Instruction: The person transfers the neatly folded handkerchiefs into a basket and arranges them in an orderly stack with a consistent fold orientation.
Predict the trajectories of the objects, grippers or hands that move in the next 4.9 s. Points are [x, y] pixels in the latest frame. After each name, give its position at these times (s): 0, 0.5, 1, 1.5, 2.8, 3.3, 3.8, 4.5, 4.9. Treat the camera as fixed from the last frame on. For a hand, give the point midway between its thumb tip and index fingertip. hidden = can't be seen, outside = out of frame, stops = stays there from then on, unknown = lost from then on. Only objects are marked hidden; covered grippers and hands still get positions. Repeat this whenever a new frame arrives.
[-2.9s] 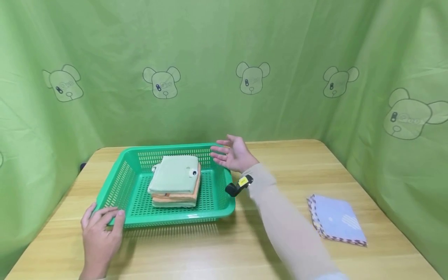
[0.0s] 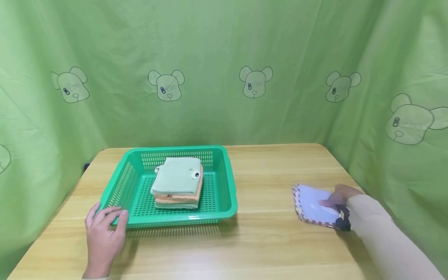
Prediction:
folded light blue handkerchief with striped trim: [318, 206] [299, 193] [293, 185] [283, 178] [277, 165] [273, 162] [271, 157] [266, 152] [261, 150]
right hand: [337, 199] [318, 193] [307, 180] [301, 175] [294, 161] [292, 157] [289, 152] [284, 148] [279, 145]

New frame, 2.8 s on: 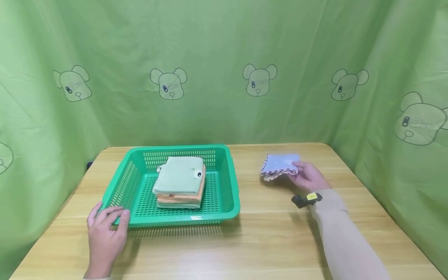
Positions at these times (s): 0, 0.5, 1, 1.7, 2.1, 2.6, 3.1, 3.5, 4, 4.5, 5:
folded light blue handkerchief with striped trim: [281, 166] [277, 162] [274, 157] [269, 152] [264, 150] [254, 146] [247, 145] [239, 145] [231, 145] [222, 147] [213, 148]
right hand: [299, 161] [296, 157] [293, 152] [288, 148] [283, 145] [274, 140] [265, 139] [258, 139] [251, 139] [243, 141] [233, 142]

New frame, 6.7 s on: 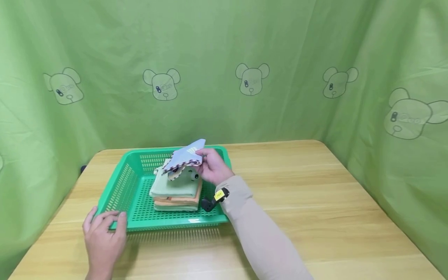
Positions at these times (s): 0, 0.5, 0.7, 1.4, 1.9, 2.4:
folded light blue handkerchief with striped trim: [184, 157] [175, 161] [171, 162] [175, 172] [178, 173] [179, 174]
right hand: [206, 152] [196, 154] [192, 156] [196, 170] [206, 169] [212, 157]

